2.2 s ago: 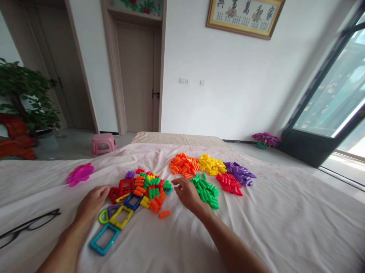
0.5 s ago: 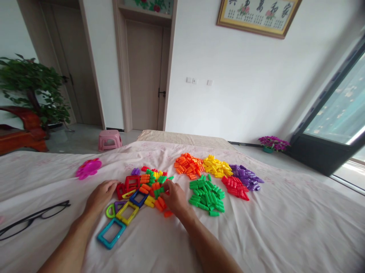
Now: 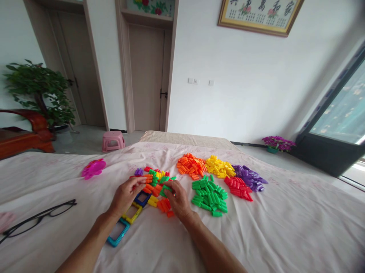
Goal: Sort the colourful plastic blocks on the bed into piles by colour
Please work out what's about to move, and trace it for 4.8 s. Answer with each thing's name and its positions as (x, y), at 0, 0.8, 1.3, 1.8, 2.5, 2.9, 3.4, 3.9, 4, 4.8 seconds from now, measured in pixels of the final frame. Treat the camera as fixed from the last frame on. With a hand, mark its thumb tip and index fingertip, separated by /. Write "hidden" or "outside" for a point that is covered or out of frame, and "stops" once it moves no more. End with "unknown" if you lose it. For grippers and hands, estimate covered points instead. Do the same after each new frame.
green plastic block: (165, 190) (206, 180) hidden hidden hidden hidden hidden hidden hidden hidden
orange plastic block: (164, 206) (164, 206) (164, 206) (164, 204) (182, 183) hidden hidden hidden hidden hidden
orange plastic block: hidden hidden hidden hidden (169, 195) (169, 195) (169, 195) (170, 192) (173, 186) hidden
left hand: (142, 185)/(144, 180) (119, 178)/(122, 176) (116, 185)/(118, 183) stops
right hand: (166, 191)/(163, 185) (209, 177)/(205, 178) (175, 196)/(174, 193) (165, 212)/(166, 202) (184, 183)/(182, 182) (194, 173)/(193, 167) (173, 191)/(170, 188) (172, 196)/(171, 190) (175, 191)/(175, 187) (170, 191)/(170, 186)

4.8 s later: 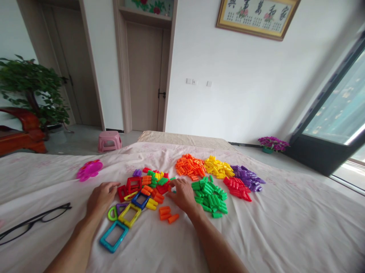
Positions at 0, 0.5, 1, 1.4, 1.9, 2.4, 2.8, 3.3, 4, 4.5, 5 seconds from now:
small orange plastic block: hidden hidden (174, 186) (193, 163) hidden hidden hidden hidden hidden hidden hidden
small green plastic block: (173, 179) (173, 179) (173, 179) (173, 179) (174, 179) (196, 175) (213, 179) hidden hidden hidden hidden
green plastic block: (163, 181) (163, 181) (163, 181) (163, 181) (163, 181) (163, 181) (163, 181) (163, 181) (164, 185) (163, 187) (182, 176)
right hand: (169, 192)/(170, 187) (171, 193)/(166, 187) (178, 182)/(176, 185) (192, 165)/(191, 162) (175, 183)/(171, 181) (196, 176)/(195, 181) (217, 179)/(216, 184) (175, 185)/(169, 179) (168, 190)/(159, 182) (167, 192)/(159, 186) (181, 176)/(178, 175)

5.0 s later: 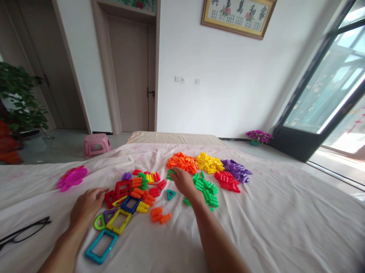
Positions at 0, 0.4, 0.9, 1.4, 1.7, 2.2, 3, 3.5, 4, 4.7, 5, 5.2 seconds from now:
green plastic block: (171, 175) (202, 175) hidden hidden hidden hidden hidden hidden hidden hidden hidden hidden
green plastic block: (144, 184) (144, 184) (144, 184) (144, 184) (145, 182) (188, 180) hidden hidden hidden hidden hidden hidden
green plastic block: (141, 176) (141, 176) (141, 176) (141, 176) (141, 176) (141, 176) (141, 176) (142, 175) (176, 176) hidden hidden hidden
right hand: (172, 175)/(169, 174) (205, 171)/(204, 174) (197, 170)/(195, 174) (150, 183)/(148, 178) (151, 180)/(148, 179) (193, 173)/(189, 173) (158, 181)/(153, 178) (146, 177)/(141, 174) (180, 174)/(175, 171) (197, 176)/(191, 172) (156, 186)/(150, 183) (143, 187)/(134, 182)

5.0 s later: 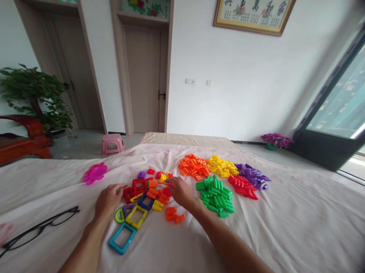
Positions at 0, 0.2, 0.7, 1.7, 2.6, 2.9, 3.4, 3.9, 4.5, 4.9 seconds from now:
orange plastic block: (152, 184) (152, 184) (167, 175) hidden hidden hidden hidden hidden hidden hidden
red plastic block: hidden hidden hidden (173, 185) (235, 180) hidden hidden hidden hidden hidden
red plastic block: (171, 176) (171, 176) (171, 176) (171, 176) (171, 176) (171, 176) (172, 174) (181, 176) (240, 180) hidden
right hand: (170, 186)/(164, 183) (157, 186)/(149, 181) (170, 177)/(168, 176) (175, 189)/(173, 186) (239, 177)/(237, 174) (238, 176)/(234, 171) (173, 179)/(169, 174) (183, 176)/(180, 171) (241, 180)/(238, 175) (223, 176)/(217, 173)

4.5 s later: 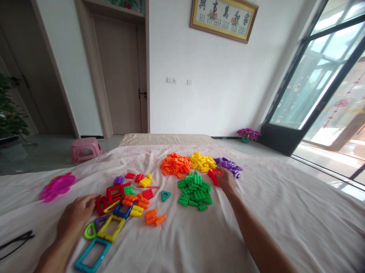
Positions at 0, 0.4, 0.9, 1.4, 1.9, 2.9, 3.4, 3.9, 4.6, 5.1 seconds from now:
red plastic block: (148, 194) (148, 194) (147, 194) (183, 170) (214, 173) hidden hidden hidden hidden hidden
orange plastic block: (143, 202) (143, 202) (143, 202) (143, 202) (143, 202) (160, 178) hidden hidden hidden hidden
orange plastic block: (151, 217) (151, 217) (151, 217) (151, 217) (151, 217) (151, 217) (151, 217) (150, 218) (158, 184) hidden
right hand: (218, 173)/(216, 169) (201, 171)/(195, 168) (150, 197)/(145, 191) (183, 175)/(182, 167) (214, 172)/(212, 167) (159, 180)/(162, 179) (161, 184)/(158, 181) (149, 218)/(147, 212) (159, 185)/(158, 181) (174, 174)/(170, 170)

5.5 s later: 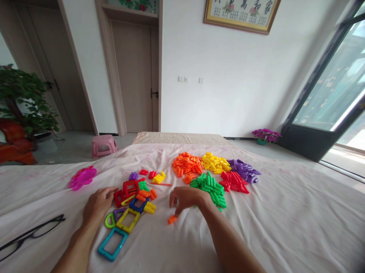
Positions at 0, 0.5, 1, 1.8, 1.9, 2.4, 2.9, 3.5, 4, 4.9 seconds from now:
orange single-tube block: (172, 219) (168, 205) (186, 180) hidden hidden hidden hidden hidden hidden hidden
small orange plastic block: (153, 194) (153, 194) (153, 194) (152, 194) (153, 195) (182, 169) (162, 189) (180, 168) hidden hidden
small green plastic piece: hidden hidden hidden hidden hidden (182, 164) (163, 183) (157, 186) (152, 189) hidden
left hand: (111, 193)/(116, 189) (111, 193)/(116, 189) (111, 192)/(116, 189) (111, 192)/(116, 189) (111, 192)/(116, 189) (112, 192)/(116, 189) (136, 186)/(139, 181) (141, 185)/(140, 182) (149, 190)/(148, 186) (119, 187)/(119, 182)
right hand: (177, 216)/(171, 208) (173, 207)/(172, 204) (190, 182)/(187, 184) (152, 201)/(153, 191) (153, 201)/(155, 192) (185, 168)/(185, 165) (168, 187)/(168, 187) (182, 171)/(181, 168) (155, 191)/(153, 185) (183, 182)/(177, 183)

